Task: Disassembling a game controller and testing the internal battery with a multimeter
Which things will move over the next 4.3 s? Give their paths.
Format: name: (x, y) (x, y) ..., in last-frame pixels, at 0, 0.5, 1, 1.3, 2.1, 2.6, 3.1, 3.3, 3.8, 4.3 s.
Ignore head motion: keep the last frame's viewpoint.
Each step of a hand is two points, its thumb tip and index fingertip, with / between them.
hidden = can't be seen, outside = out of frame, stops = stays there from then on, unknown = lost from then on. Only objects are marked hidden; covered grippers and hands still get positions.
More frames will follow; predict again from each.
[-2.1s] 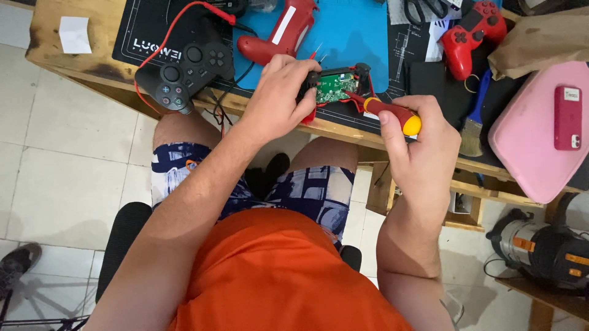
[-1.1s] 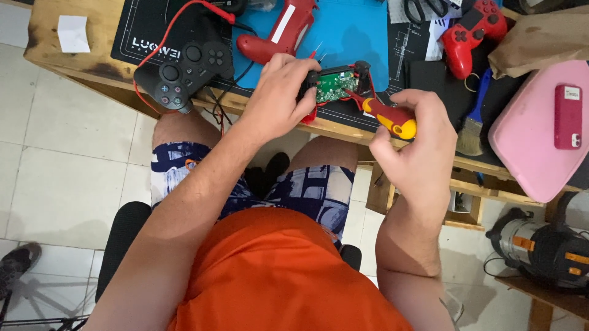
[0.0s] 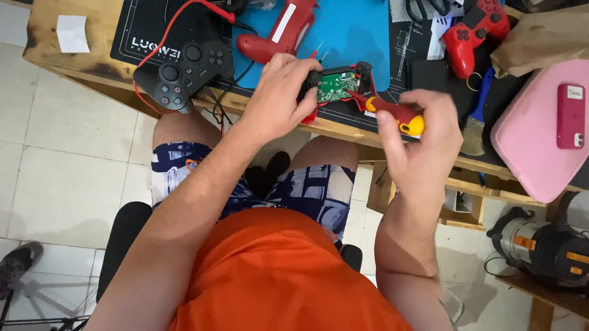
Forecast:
red and yellow screwdriver: (380, 107) (378, 110) (375, 112) (376, 111) (389, 49) (359, 57) stops
right hand: (385, 110)/(402, 102) (376, 113)/(391, 110) (373, 123)/(387, 103) (373, 116)/(387, 110) (400, 72)/(398, 55) (375, 80)/(374, 69) (346, 94)/(350, 84) (342, 94)/(344, 80) (341, 98)/(351, 82) (341, 87)/(349, 81)

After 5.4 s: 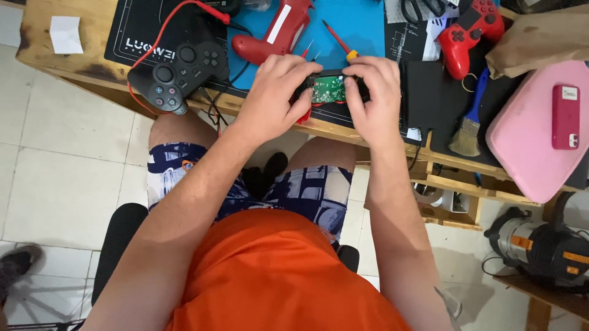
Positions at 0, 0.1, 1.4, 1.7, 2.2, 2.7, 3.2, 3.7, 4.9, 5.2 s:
right hand: (349, 75)/(344, 73) (346, 74)/(343, 72) (347, 76)/(348, 69) (337, 85)/(344, 79) (342, 79)/(345, 78) (346, 82)/(345, 83) (335, 89)/(347, 84) (339, 89)/(348, 78) (373, 77)/(365, 73) (370, 82)/(368, 76)

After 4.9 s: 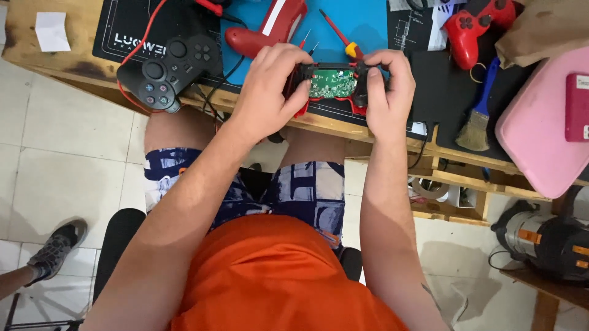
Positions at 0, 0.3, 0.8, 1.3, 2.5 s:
left hand: (307, 81)/(311, 63) (305, 80)/(311, 61) (306, 78)/(313, 62) (306, 80)/(310, 62) (294, 82)/(300, 62)
right hand: (375, 69)/(367, 64) (372, 74)/(370, 68) (364, 79)/(370, 70) stops

